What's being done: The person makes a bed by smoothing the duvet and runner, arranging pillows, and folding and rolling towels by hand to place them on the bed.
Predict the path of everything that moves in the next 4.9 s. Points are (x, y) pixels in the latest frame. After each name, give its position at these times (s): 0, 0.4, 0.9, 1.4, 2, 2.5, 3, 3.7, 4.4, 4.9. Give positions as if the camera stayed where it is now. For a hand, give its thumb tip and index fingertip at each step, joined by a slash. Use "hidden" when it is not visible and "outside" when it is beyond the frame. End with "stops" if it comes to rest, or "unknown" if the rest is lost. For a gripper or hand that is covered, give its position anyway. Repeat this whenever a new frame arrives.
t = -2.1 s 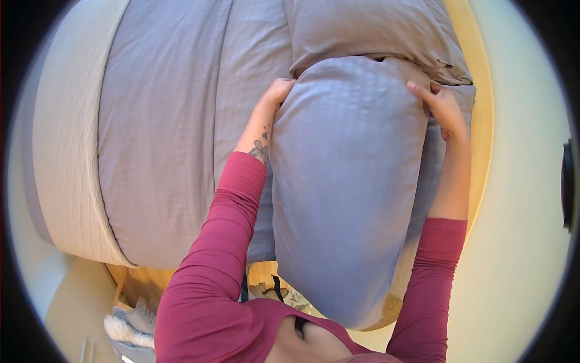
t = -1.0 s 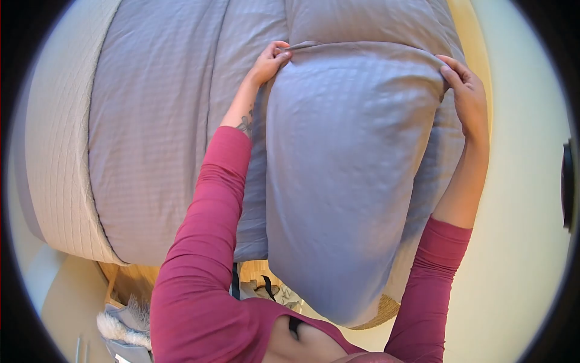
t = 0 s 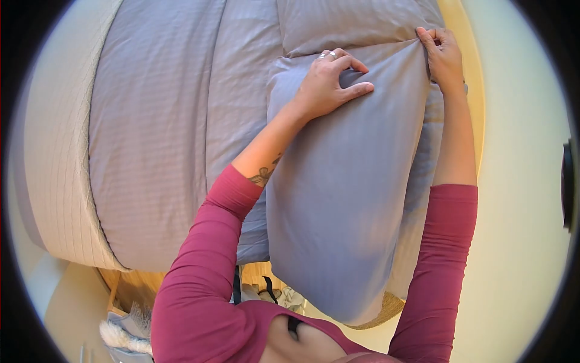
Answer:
grey-lilac bed pillow: (346, 172) (342, 177) (343, 176) (348, 169) (335, 215) stops
white fluffy cushion: (122, 338) (122, 338) (122, 338) (122, 338) (122, 338) (122, 338) (122, 338) (122, 338) (112, 336) outside
left hand: (364, 76)/(359, 68) (298, 251)/(295, 248) (252, 284)/(262, 281) (286, 65)/(286, 63) (266, 267)/(267, 254) (228, 261)/(222, 259) (219, 260)/(216, 258) (163, 320)/(166, 321) (126, 345)/(116, 347) (132, 341)/(128, 340)
right hand: (419, 26)/(425, 36) (420, 26)/(429, 34) (419, 24)/(428, 33) (425, 18)/(431, 25) (430, 335)/(449, 316) (232, 319)/(231, 317) (237, 311)/(236, 308) (145, 317)/(146, 315) (116, 329)/(117, 324) (100, 351)/(95, 344)

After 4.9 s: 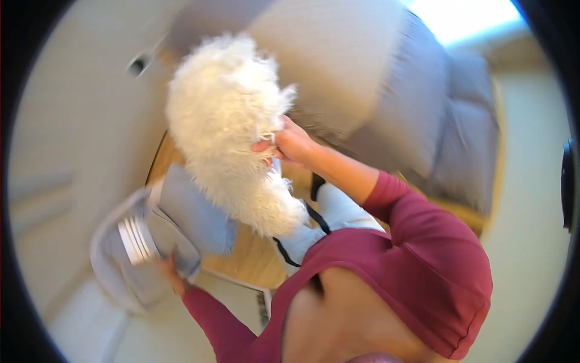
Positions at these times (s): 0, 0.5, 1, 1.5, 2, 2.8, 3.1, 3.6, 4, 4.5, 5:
white fluffy cushion: (231, 132) (483, 87) (460, 98) (464, 97) (475, 115) stops
bunch of small white boxes: (138, 240) (138, 240) (138, 240) (138, 240) (138, 240) (138, 226) (137, 224) (146, 216) (156, 209) (160, 212) (125, 234)
grey towel: (154, 250) (154, 250) (154, 250) (154, 250) (154, 250) (154, 250) (154, 250) (152, 255) (160, 252) (189, 313) (227, 350)
grey towel: hidden hidden hidden hidden hidden (134, 284) (134, 284) (112, 255) (139, 223) (135, 322) outside
grey towel: hidden hidden hidden hidden hidden (143, 307) (143, 307) (116, 225) (126, 216) (147, 356) outside
left hand: (170, 248)/(157, 247) (308, 122)/(302, 117) (384, 137)/(381, 134) (357, 156)/(353, 153) (315, 204)/(307, 206) (141, 239)/(135, 248) (145, 245)/(135, 245) (128, 272)/(123, 275) (133, 258)/(124, 263) outside outside
right hand: (263, 138)/(261, 121) (501, 98)/(504, 98) (468, 91)/(473, 91) (475, 103)/(477, 105) (428, 81)/(428, 78) (137, 228)/(147, 219) (142, 238)/(141, 211) (149, 224)/(149, 210) (154, 214)/(157, 209) (162, 215)/(158, 201) (132, 245)/(125, 231)

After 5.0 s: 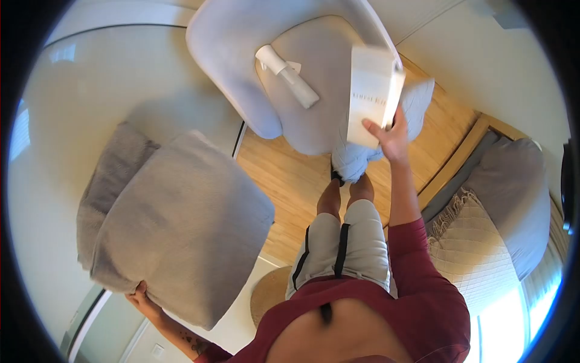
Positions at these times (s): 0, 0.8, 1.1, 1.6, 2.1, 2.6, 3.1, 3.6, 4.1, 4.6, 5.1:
bunch of small white boxes: (374, 95) (443, 266) (422, 338) (400, 317) (404, 322) (408, 327) (411, 332) stops
grey towel: (186, 231) (264, 337) outside (462, 321) (471, 309) (471, 309) (471, 309) (471, 309) (481, 325) hidden hidden
grey towel: (113, 177) (225, 326) outside (498, 319) (476, 305) stops
grey towel: (95, 200) (174, 309) hidden (494, 338) (488, 291) stops
white spray bottle: (287, 76) (287, 76) (287, 76) (287, 76) (287, 76) (197, 73) (197, 35) (518, 268) (518, 263) stops
left hand: (138, 281)/(128, 275) (198, 354)/(181, 343) unknown
right hand: (359, 118)/(377, 95) (431, 276)/(441, 275) (422, 338)/(422, 332) (411, 320)/(410, 312) (452, 324)/(454, 327) (396, 227)/(402, 218) (453, 287)/(455, 284) (460, 323)/(452, 318) (462, 351)/(463, 340) unknown

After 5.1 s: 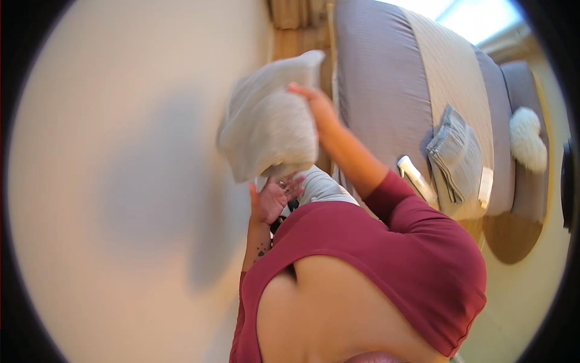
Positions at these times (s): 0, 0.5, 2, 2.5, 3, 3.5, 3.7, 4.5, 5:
grey towel: (272, 118) (382, 18) (379, 61) (395, 48) (430, 24) (463, 2) (431, 36) (410, 64) (430, 56)
left hand: (253, 179)/(288, 165) (352, 1)/(357, 5) (386, 9)/(384, 9) (404, 33)/(405, 33) outside unknown
right hand: (293, 85)/(286, 84) (405, 16)/(406, 20) (404, 78)/(407, 90) (418, 57)/(433, 60) (459, 64)/(463, 69) (503, 34)/(497, 30) (433, 44)/(429, 45) (389, 70)/(408, 76) (449, 78)/(449, 84)

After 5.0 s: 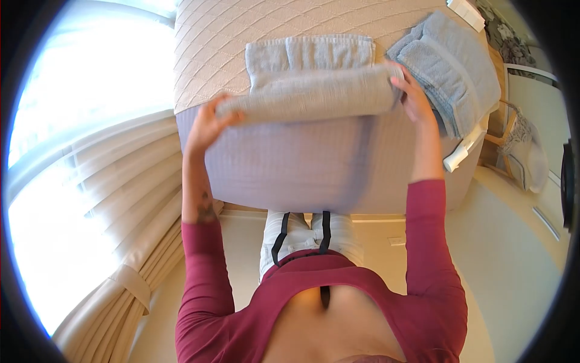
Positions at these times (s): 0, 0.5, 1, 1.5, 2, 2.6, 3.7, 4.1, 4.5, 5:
grey towel: (311, 86) (310, 68) outside (360, 11) (354, 11) stops
grey towel: (446, 73) (446, 73) (446, 73) (446, 73) (448, 74) (459, 104) (256, 88) (238, 83) (259, 199) (238, 238)
left hand: (240, 111)/(239, 94) (260, 64)/(240, 66) outside (350, 2)/outside (420, 39)/(413, 26) (474, 101)/(466, 88) (163, 171)/(161, 153) (254, 159)/(264, 128) (220, 320)/(178, 353) outside
right hand: (388, 86)/(384, 73) (364, 62)/(373, 64) (416, 5)/(414, 8) (380, 3)/outside (485, 91)/(491, 95) (492, 140)/(501, 142) (329, 163)/(341, 145) (279, 139)/(285, 120) (200, 347)/(188, 323) outside/(183, 355)

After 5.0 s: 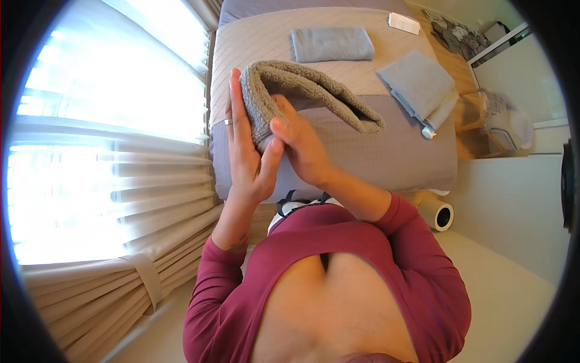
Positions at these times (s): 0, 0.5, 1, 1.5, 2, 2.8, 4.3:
grey towel: (295, 86) (260, 100) (262, 96) (308, 112) (319, 127) (323, 141) (337, 36)
left hand: (283, 136)/(234, 78) (220, 79)/(216, 58) (97, 46)/(118, 38) (214, 140)/(231, 124) (279, 147)/(281, 153) (293, 185)/(292, 165) (307, 26)/(292, 27)
right hand: (272, 121)/(251, 109) (266, 124)/(260, 60) (418, 9)/outside (451, 112)/(438, 89) (372, 148)/(366, 146) (372, 172)/(370, 156) (363, 28)/(370, 29)

